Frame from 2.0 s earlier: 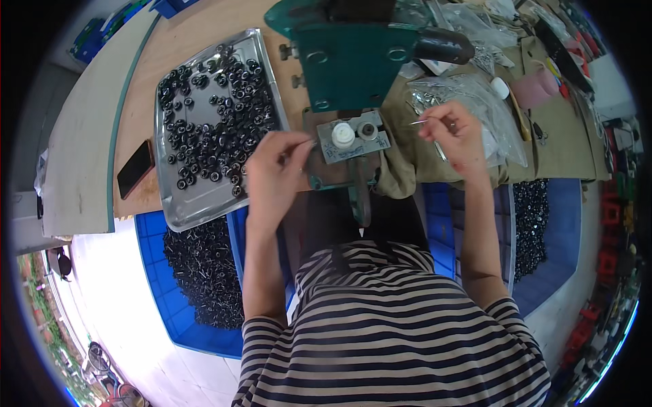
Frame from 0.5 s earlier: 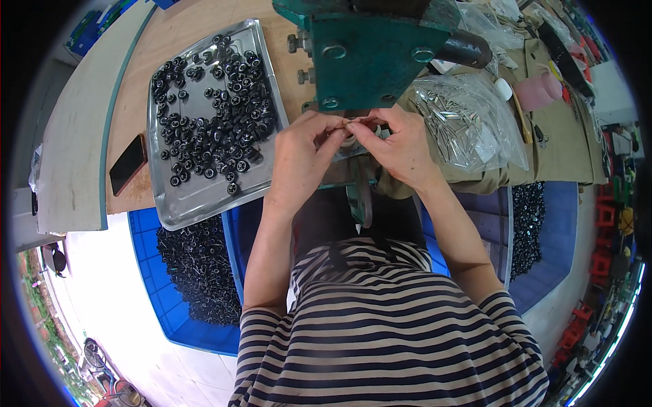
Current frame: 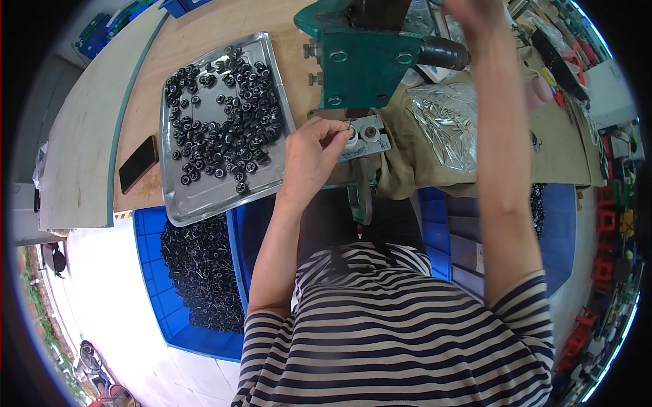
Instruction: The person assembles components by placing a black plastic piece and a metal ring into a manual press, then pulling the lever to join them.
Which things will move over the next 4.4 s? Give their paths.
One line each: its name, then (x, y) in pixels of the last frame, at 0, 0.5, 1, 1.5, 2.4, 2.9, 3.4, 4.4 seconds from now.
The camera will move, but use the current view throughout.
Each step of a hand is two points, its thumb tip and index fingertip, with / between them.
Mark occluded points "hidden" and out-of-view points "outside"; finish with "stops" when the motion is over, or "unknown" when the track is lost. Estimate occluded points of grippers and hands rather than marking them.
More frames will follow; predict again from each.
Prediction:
steel press lever with red knob: (440, 25) (498, 147) (470, 89) (445, 52) (445, 52) (445, 52) (445, 52) (489, 15)
round black plastic piece: (349, 132) (351, 134) (350, 134) (236, 185) hidden hidden hidden hidden
round black plastic piece: (241, 187) (241, 187) (241, 187) (260, 174) (290, 154) (346, 135) stops
thin metal pin: (347, 124) (349, 127) (347, 129) (229, 188) hidden hidden hidden hidden
thin metal pin: hidden hidden hidden (437, 127) (416, 129) (386, 122) (352, 126) (349, 127)
left hand: (346, 132)/(344, 129) (349, 131)/(343, 130) (345, 136)/(346, 125) (240, 199)/(227, 184) (284, 155)/(284, 151) (342, 136)/(341, 128) (343, 150)/(342, 129) (348, 133)/(344, 128)
right hand: outside (507, 384)/(518, 356) unknown

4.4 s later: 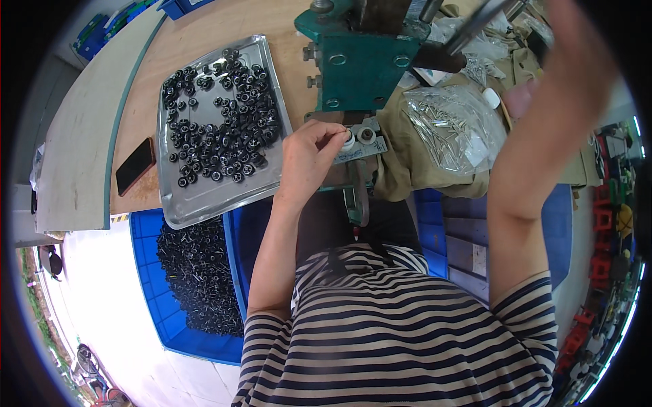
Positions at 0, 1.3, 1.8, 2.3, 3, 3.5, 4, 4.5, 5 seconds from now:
steel press lever with red knob: (484, 18) (442, 57) (442, 57) (442, 57) (442, 57) (442, 57) (442, 57) (442, 57) (528, 38)
round black plastic piece: (346, 135) (308, 152) hidden hidden hidden hidden hidden hidden hidden
round black plastic piece: hidden hidden hidden (261, 161) (344, 137) stops
thin metal pin: (345, 129) (297, 152) hidden hidden hidden hidden hidden hidden hidden
thin metal pin: hidden hidden (431, 127) (427, 122) (382, 127) (347, 128) stops
left hand: (345, 135)/(341, 131) (308, 169)/(299, 146) (207, 215)/(205, 208) (262, 161)/(260, 157) (341, 142)/(338, 133) (340, 153)/(337, 131) (341, 140)/(339, 129) (342, 139)/(341, 134) (345, 136)/(340, 133)

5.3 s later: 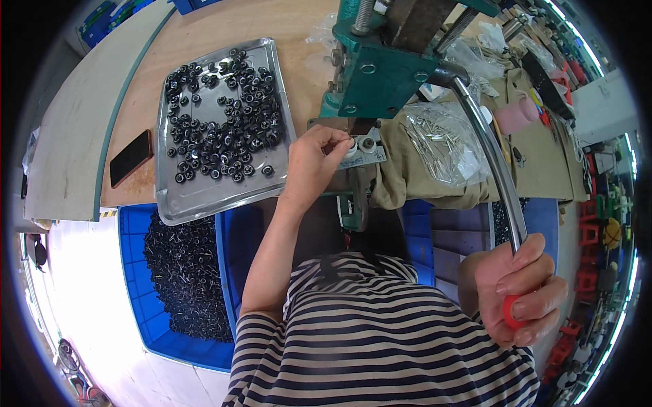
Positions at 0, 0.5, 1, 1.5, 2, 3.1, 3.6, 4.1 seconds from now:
steel press lever with red knob: (494, 163) (463, 30) (447, 73) (447, 73) (447, 73) (447, 73) (447, 73) (512, 143)
round black plastic piece: (349, 143) (348, 143) (303, 159) hidden hidden hidden hidden hidden
round black plastic piece: (268, 171) (268, 171) (268, 171) (268, 171) (305, 149) (349, 143) stops
thin metal pin: (348, 138) (346, 139) (288, 161) hidden hidden hidden hidden hidden
thin metal pin: hidden hidden hidden (425, 139) (418, 130) (346, 137) stops
left hand: (348, 144)/(345, 139) (346, 146)/(350, 133) (307, 173)/(293, 147) (200, 218)/(197, 210) (297, 148)/(302, 138) (343, 151)/(342, 138) (346, 147)/(344, 141) (346, 144)/(343, 139)

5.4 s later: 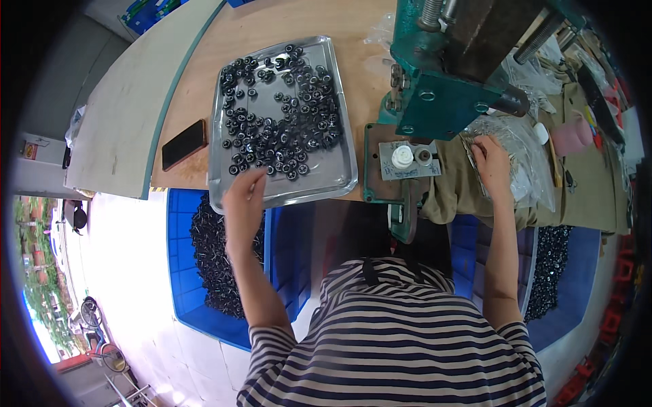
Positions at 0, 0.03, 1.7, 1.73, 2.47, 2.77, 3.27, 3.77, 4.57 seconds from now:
steel press lever with red knob: (538, 39) (538, 39) (538, 39) (538, 39) (538, 39) (499, 59) (543, 187) (529, 144) (505, 94)
round black plastic piece: hidden hidden (403, 156) (403, 155) (403, 155) (403, 153) (404, 155) (403, 153) (237, 203)
thin metal pin: (472, 146) (471, 146) (406, 147) (406, 147) (403, 147) (403, 146) (404, 148) (401, 147) (233, 205)
left hand: (255, 183)/(254, 176) (268, 166)/(268, 159) (396, 164)/(396, 148) (397, 164)/(397, 148) (399, 157)/(398, 151) (401, 153)/(399, 148) (405, 154)/(399, 149) (401, 155)/(402, 149) (250, 207)/(238, 190)
right hand: (476, 146)/(477, 139) (477, 146)/(477, 140) (413, 150)/(418, 142) (413, 151)/(419, 143) (410, 155)/(416, 138) outside (510, 387)/(526, 382) unknown

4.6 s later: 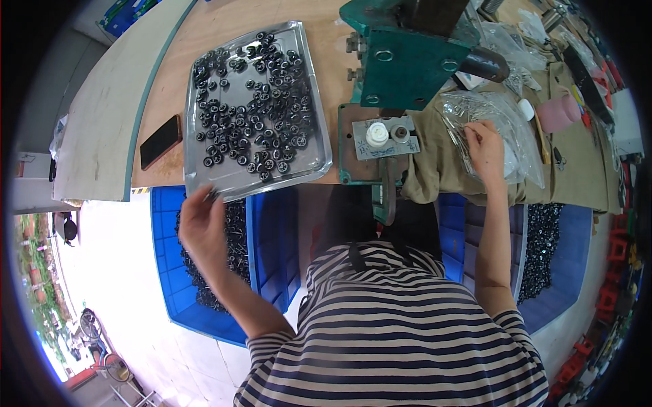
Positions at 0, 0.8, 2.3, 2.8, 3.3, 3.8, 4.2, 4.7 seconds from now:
steel press lever with red knob: (491, 8) (491, 8) (491, 8) (475, 36) (530, 160) (494, 19) (485, 63) (485, 63)
round black plastic piece: hidden (318, 138) (378, 132) (379, 131) (381, 131) (380, 132) (341, 137) hidden
thin metal pin: (465, 126) (463, 122) (377, 125) (378, 124) (380, 125) (379, 127) (329, 138) hidden
left hand: (224, 198)/(211, 182) (313, 136)/(312, 133) (373, 134)/(372, 127) (376, 132)/(373, 126) (378, 131)/(376, 127) (378, 136)/(379, 124) (344, 151)/(337, 125) (253, 184)/(252, 176)
right hand: (468, 130)/(468, 127) (464, 129)/(462, 119) (382, 131)/(388, 113) unknown

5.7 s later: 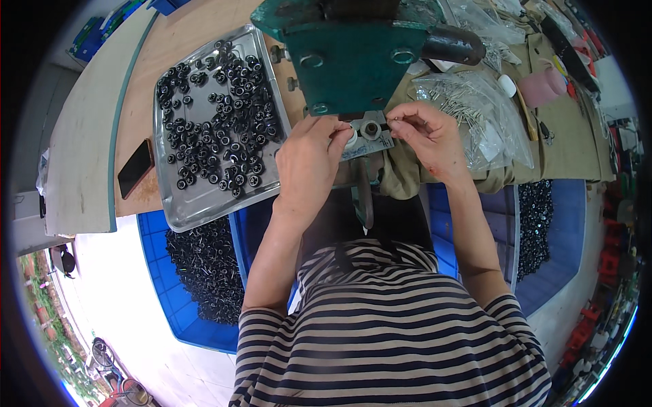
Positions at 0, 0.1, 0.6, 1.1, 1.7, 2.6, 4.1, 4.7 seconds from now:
steel press lever with red knob: (452, 43) (452, 43) (452, 43) (452, 43) (559, 134) (456, 44) stops
round black plastic piece: (346, 129) (346, 132) (347, 132) (347, 132) (351, 130) (322, 131) hidden hidden
round black plastic piece: hidden (277, 153) (277, 153) (277, 153) (277, 153) hidden (346, 132) (347, 131)
thin metal pin: (390, 120) (383, 118) (349, 123) (346, 122) (349, 123) (314, 133) hidden hidden
thin metal pin: hidden hidden hidden hidden hidden hidden (389, 117) (349, 124)
left hand: (343, 134)/(339, 125) (345, 137)/(342, 123) (345, 144)/(342, 125) (342, 135)/(340, 127) (348, 129)/(342, 125) (322, 142)/(320, 125) (344, 143)/(340, 125) (338, 136)/(340, 126)
right hand: (393, 126)/(389, 118) (385, 125)/(380, 115) (357, 128)/(358, 115) (358, 126)/(367, 113) (604, 330)/(620, 278) (447, 73)/(443, 78) (396, 118)/(391, 106) (357, 124)/(360, 114)

